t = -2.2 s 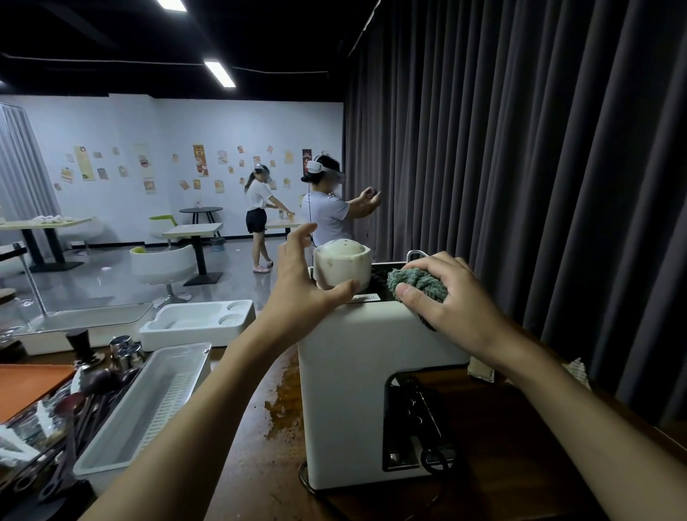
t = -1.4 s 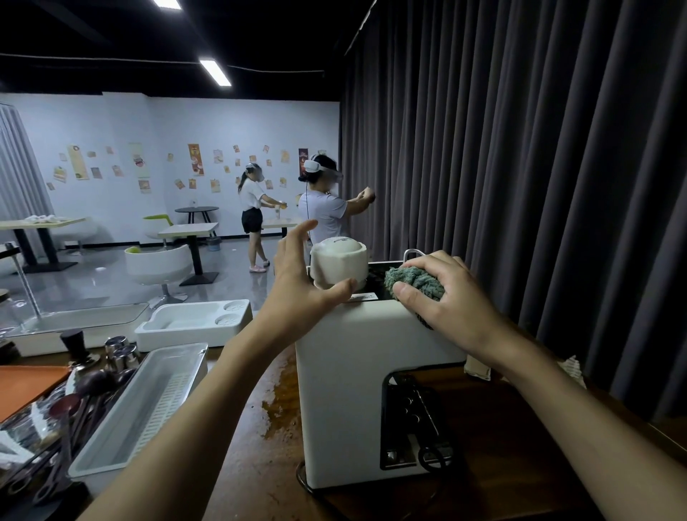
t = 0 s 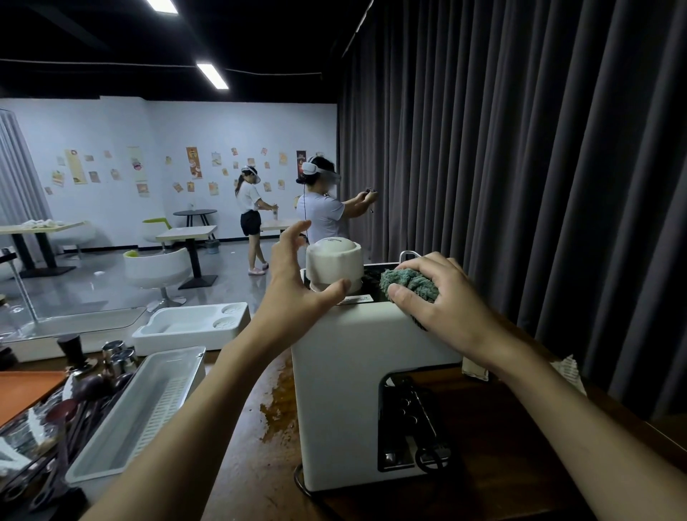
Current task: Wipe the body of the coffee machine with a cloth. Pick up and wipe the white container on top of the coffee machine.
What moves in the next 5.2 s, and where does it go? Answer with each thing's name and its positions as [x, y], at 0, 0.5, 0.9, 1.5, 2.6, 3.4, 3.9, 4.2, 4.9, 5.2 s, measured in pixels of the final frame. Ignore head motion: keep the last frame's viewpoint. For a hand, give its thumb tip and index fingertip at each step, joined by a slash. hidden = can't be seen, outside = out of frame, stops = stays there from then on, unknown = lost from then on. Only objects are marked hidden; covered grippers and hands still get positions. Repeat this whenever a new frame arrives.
green cloth: [409, 285] [409, 284] [410, 281] [615, 349] outside outside outside outside outside outside
round white container: [335, 265] [334, 265] [350, 247] [531, 377] [612, 454] outside [676, 500] [660, 491] [640, 484] [637, 477]
left hand: [348, 284]/[314, 223] [346, 275]/[318, 223] [365, 271]/[334, 207] [570, 434]/[530, 330] [649, 478]/[583, 399] outside/[650, 423] outside/[636, 419] outside/[607, 418] [645, 445]/[656, 427] [616, 434]/[627, 422]
right hand: [393, 285]/[391, 270] [394, 285]/[392, 269] [386, 283]/[389, 270] [566, 338]/[576, 318] [682, 472]/[646, 401] outside outside/[668, 444] [685, 467]/[641, 424] [648, 475]/[638, 415] [673, 489]/[643, 410]

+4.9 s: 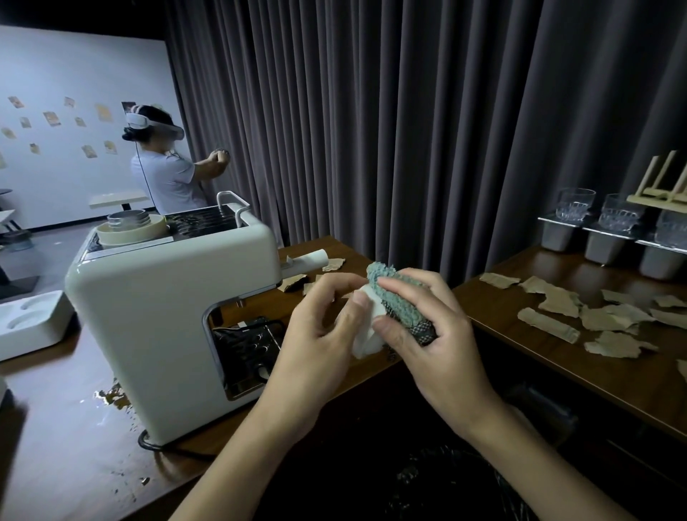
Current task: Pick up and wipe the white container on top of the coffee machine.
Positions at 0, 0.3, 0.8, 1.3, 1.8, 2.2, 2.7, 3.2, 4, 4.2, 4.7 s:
green cloth: [401, 302] [409, 298] [398, 291] [402, 284] [402, 283] [403, 282] [399, 289] [406, 288] [410, 285] [404, 290] [393, 283]
round white container: [369, 321] [369, 317] [354, 295] [360, 291] [359, 286] [358, 282] [353, 293] [362, 288] [364, 283] [360, 291] [354, 291]
left hand: [368, 293]/[380, 281] [353, 292]/[366, 284] [366, 287]/[371, 261] [354, 286]/[354, 270] [358, 278]/[364, 256] [342, 281]/[349, 253] [367, 283]/[351, 260] [343, 275]/[353, 260] [342, 276]/[347, 261] [363, 284]/[360, 271] [351, 282]/[351, 261]
right hand: [376, 314]/[375, 278] [382, 316]/[375, 273] [365, 318]/[369, 264] [386, 289]/[378, 248] [379, 297]/[380, 249] [381, 287]/[379, 243] [378, 303]/[378, 253] [382, 296]/[383, 250] [391, 291]/[391, 243] [378, 299]/[380, 256] [379, 291]/[370, 248]

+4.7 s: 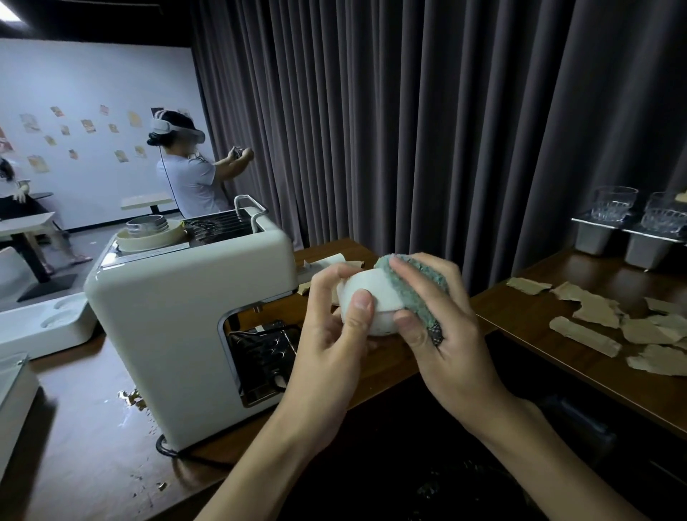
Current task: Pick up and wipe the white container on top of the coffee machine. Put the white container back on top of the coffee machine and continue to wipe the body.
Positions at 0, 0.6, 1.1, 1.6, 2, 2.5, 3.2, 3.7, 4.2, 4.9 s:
green cloth: [414, 294] [429, 295] [423, 295] [411, 295] [425, 296] [405, 304] [303, 232] [234, 206] [232, 210] [231, 211]
round white container: [371, 302] [380, 301] [383, 336] [374, 316] [375, 309] [354, 303] [177, 228] [138, 213] [145, 215] [139, 215]
left hand: [369, 293]/[369, 269] [384, 291]/[390, 272] [383, 361]/[376, 274] [395, 354]/[356, 287] [403, 355]/[370, 273] [393, 340]/[359, 266] [224, 244]/[162, 206] [169, 209]/[116, 199] [157, 214]/[114, 189] [168, 215]/[120, 183]
right hand: [399, 304]/[389, 256] [415, 302]/[408, 249] [412, 296]/[403, 271] [409, 315]/[389, 277] [418, 300]/[401, 275] [391, 304]/[373, 278] [286, 239]/[291, 212] [225, 211]/[217, 191] stops

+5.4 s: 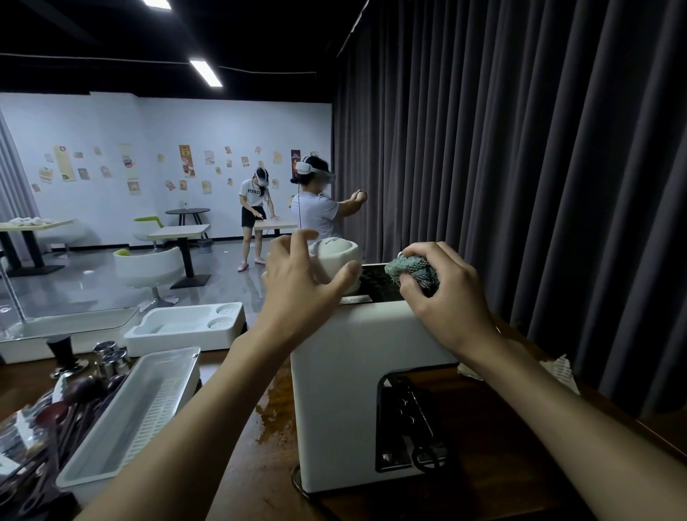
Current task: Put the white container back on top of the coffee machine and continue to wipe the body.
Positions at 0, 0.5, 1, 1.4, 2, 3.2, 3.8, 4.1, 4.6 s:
left hand: [353, 263]/[322, 235] [349, 264]/[327, 234] [353, 271]/[332, 238] [351, 272]/[329, 231] [352, 268]/[326, 238] [357, 267]/[333, 235] [340, 256]/[322, 228] [338, 261]/[323, 233] [334, 257]/[327, 234]

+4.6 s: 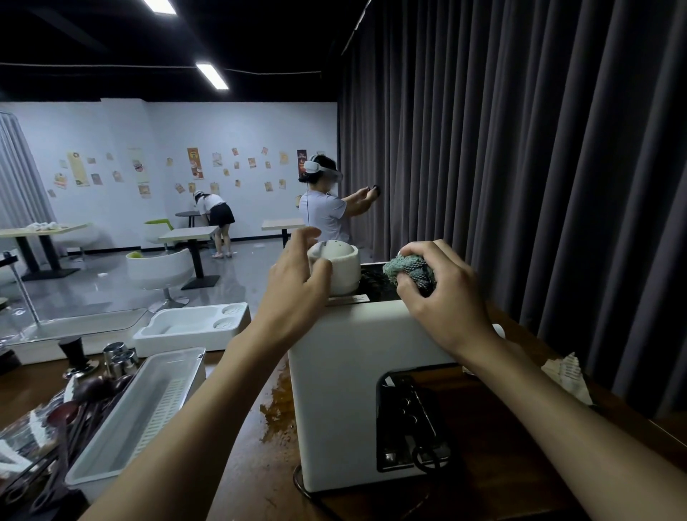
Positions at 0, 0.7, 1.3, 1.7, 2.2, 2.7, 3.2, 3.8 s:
green cloth: [409, 273] [409, 272] [410, 273] [409, 273] [412, 259] [400, 284] [385, 279] [373, 266]
left hand: [331, 257]/[324, 234] [349, 260]/[323, 234] [349, 260]/[318, 231] [344, 260]/[317, 230] [353, 267]/[325, 229] [350, 263]/[324, 231] [357, 269]/[333, 245] [348, 266]/[330, 238]
right hand: [402, 272]/[400, 254] [403, 272]/[401, 254] [402, 273]/[400, 255] [402, 272]/[400, 253] [398, 264]/[404, 232] [411, 280]/[388, 261] [387, 275]/[375, 265] [377, 262]/[367, 253]

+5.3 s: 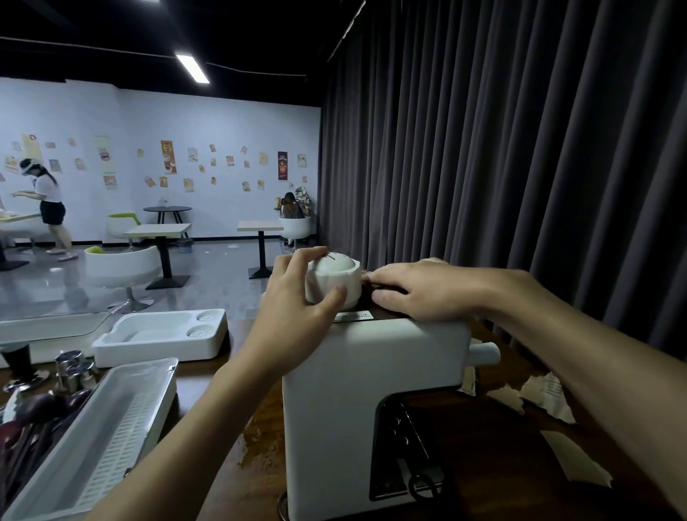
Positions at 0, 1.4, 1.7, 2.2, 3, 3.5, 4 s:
green cloth: [368, 284] [388, 305] [371, 277] [383, 306] [437, 315] [480, 335] [467, 313]
round white container: [334, 281] [334, 281] [334, 281] [338, 280] [385, 291] [427, 304] [418, 294]
white coffee machine: [362, 404] [362, 404] [362, 404] [364, 399] [390, 404] [411, 421] [412, 411]
left hand: [344, 285]/[329, 247] [339, 286]/[333, 253] [339, 288]/[335, 253] [349, 284]/[336, 250] [393, 365]/[372, 257] [460, 382]/[416, 267] [468, 356]/[408, 268]
right hand: [368, 291]/[356, 273] [401, 307]/[374, 289] [381, 278]/[366, 268] [397, 310]/[368, 293] [453, 313]/[417, 300] [501, 336]/[460, 321] [479, 311]/[443, 303]

